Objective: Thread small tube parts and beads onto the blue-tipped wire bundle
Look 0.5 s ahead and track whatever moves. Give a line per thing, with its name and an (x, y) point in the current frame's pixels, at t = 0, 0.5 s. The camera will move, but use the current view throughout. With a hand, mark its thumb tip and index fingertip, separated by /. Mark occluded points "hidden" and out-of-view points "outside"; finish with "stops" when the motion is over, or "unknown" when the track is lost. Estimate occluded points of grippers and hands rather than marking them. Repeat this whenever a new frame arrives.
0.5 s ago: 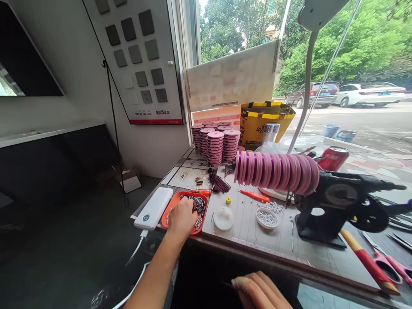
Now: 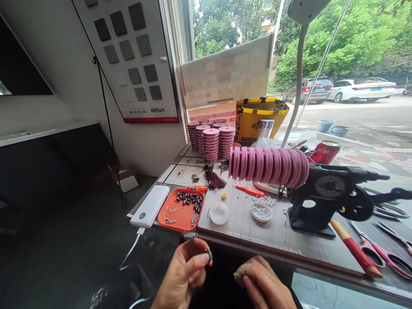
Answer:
blue-tipped wire bundle: (190, 237) (198, 259)
small black tube bead: (209, 255) (219, 267)
left hand: (208, 253)/(207, 249) (221, 269)/(218, 268)

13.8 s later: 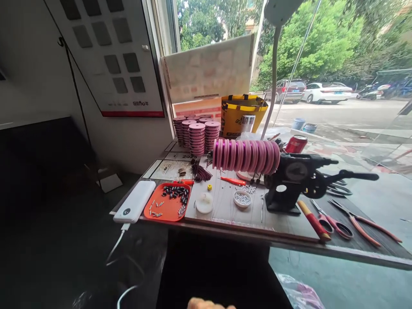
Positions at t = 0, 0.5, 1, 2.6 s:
blue-tipped wire bundle: hidden hidden (203, 248) (164, 256)

